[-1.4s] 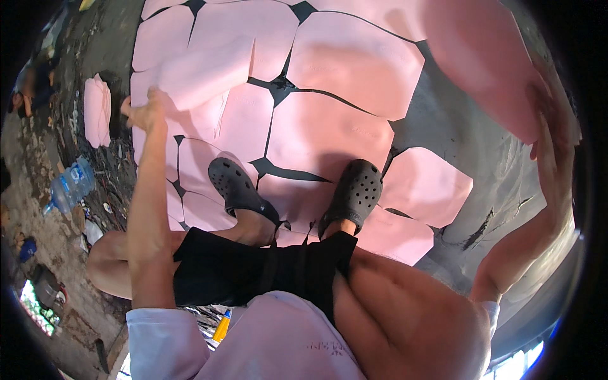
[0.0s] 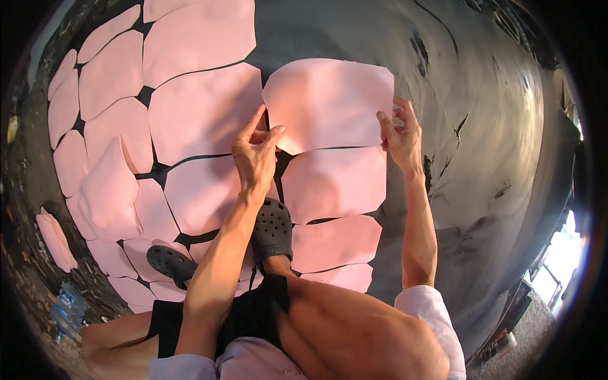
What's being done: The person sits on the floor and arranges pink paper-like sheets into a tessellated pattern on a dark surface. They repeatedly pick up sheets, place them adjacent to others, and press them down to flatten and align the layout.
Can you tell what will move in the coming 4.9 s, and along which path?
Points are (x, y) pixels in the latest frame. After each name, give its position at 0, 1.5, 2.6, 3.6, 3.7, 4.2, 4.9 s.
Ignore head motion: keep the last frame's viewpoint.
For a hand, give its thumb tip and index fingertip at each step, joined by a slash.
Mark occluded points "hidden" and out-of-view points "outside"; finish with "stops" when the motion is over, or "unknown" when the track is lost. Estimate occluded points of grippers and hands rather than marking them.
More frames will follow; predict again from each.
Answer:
pink sheet with clipped corners: hidden hidden (129, 136) (321, 27) (319, 34) stops
left hand: (285, 128)/(265, 107) (281, 134)/(273, 93) (153, 175)/(153, 160) (261, 47)/(255, 48) (267, 52)/(261, 51) (267, 55)/(257, 53) (275, 55)/(268, 22)
right hand: (381, 111)/(387, 100) (311, 108)/(330, 76) (254, 147)/(224, 118) (371, 36)/(368, 23) (369, 42)/(371, 30) (368, 47)/(371, 34) (369, 41)/(385, 28)

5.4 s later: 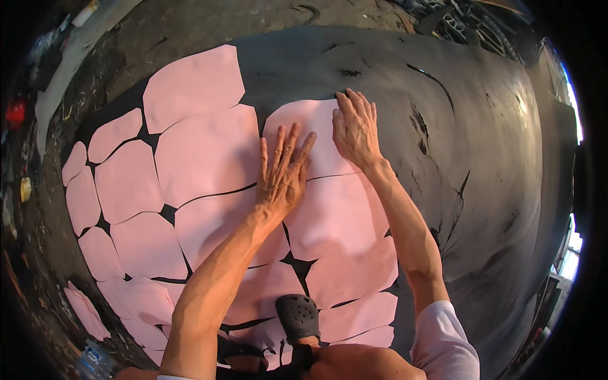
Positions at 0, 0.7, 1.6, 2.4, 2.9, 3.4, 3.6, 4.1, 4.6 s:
narrow pink sheet: hidden hidden hidden (189, 288) (266, 265) (254, 264) (251, 261) (251, 267) (259, 261)
narrow pink sheet: hidden hidden hidden hidden (234, 277) (220, 267) (213, 253) (212, 258) (181, 246)
left hand: (300, 163)/(312, 132) (315, 145)/(316, 112) (143, 301)/(134, 306) (213, 293)/(199, 272) (232, 270)/(240, 272) (199, 272)/(207, 269) (202, 275)/(200, 255) (218, 291)/(207, 264) (166, 276)/(158, 241)
right hand: (338, 114)/(344, 92) (325, 129)/(329, 102) (327, 134)/(340, 109) (238, 281)/(223, 230) (263, 262)/(257, 234) (272, 240)/(262, 228) (274, 240)/(262, 222) (261, 267)/(247, 233) (284, 254)/(269, 219)

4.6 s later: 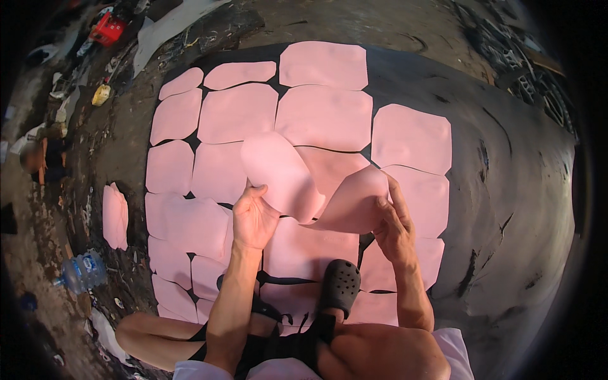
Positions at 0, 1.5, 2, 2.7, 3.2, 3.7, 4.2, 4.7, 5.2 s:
narrow pink sheet: (353, 202) (417, 92) (417, 93) (415, 95) (413, 97) (408, 94) (412, 97) stops
narrow pink sheet: (281, 175) (336, 217) (336, 217) (336, 217) (336, 217) (336, 217) (344, 197) (409, 74) (405, 73)
left hand: (261, 187)/(266, 159) (376, 92)/(367, 85) (383, 94)/(369, 84) (375, 93)/(367, 92) (375, 96)/(367, 93) (379, 112)/(388, 96) (340, 163)/(337, 157) (372, 71)/(365, 71) (373, 71)/(365, 69)
right hand: (380, 199)/(373, 173) (445, 103)/(448, 99) (445, 94)/(447, 91) (444, 104)/(447, 99) (442, 106)/(446, 101) (418, 111)/(431, 96) (351, 227)/(347, 207) (435, 77)/(438, 78) (431, 76)/(436, 77)

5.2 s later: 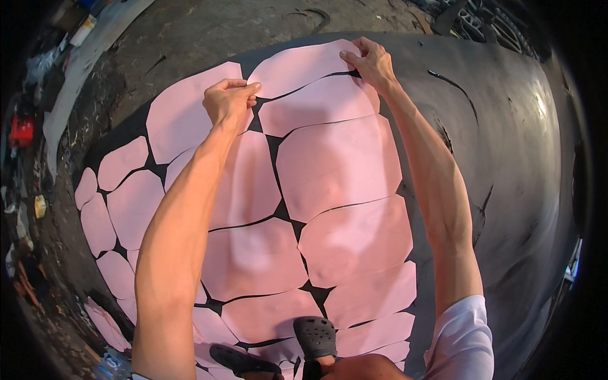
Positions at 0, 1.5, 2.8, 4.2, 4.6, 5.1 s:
stack of pink sheets: (156, 325) (156, 325) (239, 347) (361, 376) stops
left hand: (258, 85)/(249, 86) (216, 280)/(195, 276) (249, 342)/(257, 324) (384, 368)/(384, 358) outside/(372, 369) outside
right hand: (341, 54)/(350, 51) (330, 156)/(348, 125) (289, 355)/(297, 325) (373, 372)/(383, 369) outside outside/(445, 374)

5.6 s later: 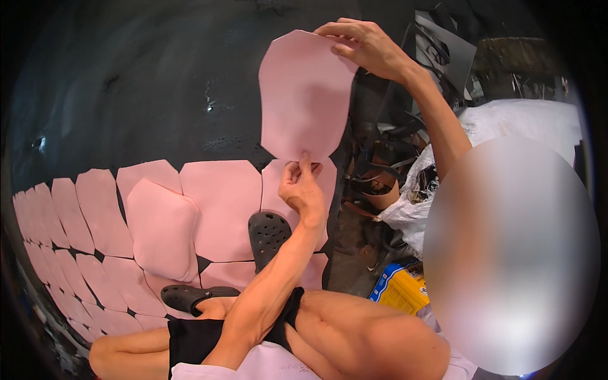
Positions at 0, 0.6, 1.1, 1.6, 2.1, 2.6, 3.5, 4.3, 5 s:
pink sheet with clipped corners: (306, 95) (301, 97) (304, 96) (282, 102) stops
pink sheet with clipped corners: hidden hidden hidden hidden (157, 230) (110, 218) (221, 97) (219, 91) (211, 99)
left hand: (304, 151)/(305, 157) (304, 148)/(306, 160) (307, 151)/(302, 167) (176, 224)/(162, 228) (172, 259)/(166, 272) (180, 230)/(139, 229) (233, 147)/(223, 157) (242, 163)/(214, 142) (176, 255)/(168, 270)
right hand: (333, 45)/(316, 32) (320, 51)/(304, 39) (335, 35)/(340, 4) (272, 90)/(285, 57) (181, 215)/(156, 204) (154, 191)/(111, 185) (233, 51)/(216, 41) (216, 140)/(191, 118) (178, 208)/(170, 189)

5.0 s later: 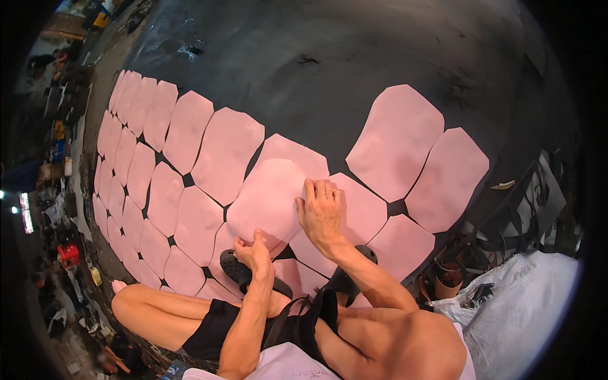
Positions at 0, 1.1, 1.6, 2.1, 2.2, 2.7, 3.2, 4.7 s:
stack of pink sheets: (268, 207) (268, 207) (268, 207) (268, 207) (272, 208) (277, 208) (172, 161) (142, 166)
pink sheet with clipped corners: (269, 200) (333, 100) (323, 103) (325, 97) stops
left hand: (259, 230)/(239, 235) (320, 141)/(310, 149) (321, 149)/(298, 125) (262, 177)/(251, 166) (268, 183)/(255, 173) (292, 175)/(291, 187) (178, 132)/(192, 135) (274, 119)/(253, 121)
right hand: (299, 199)/(306, 181) (359, 68)/(357, 59) (327, 75)/(322, 46) (299, 155)/(305, 123) (300, 197)/(310, 168) (323, 202)/(328, 186) (211, 144)/(188, 133) (308, 46)/(300, 34)

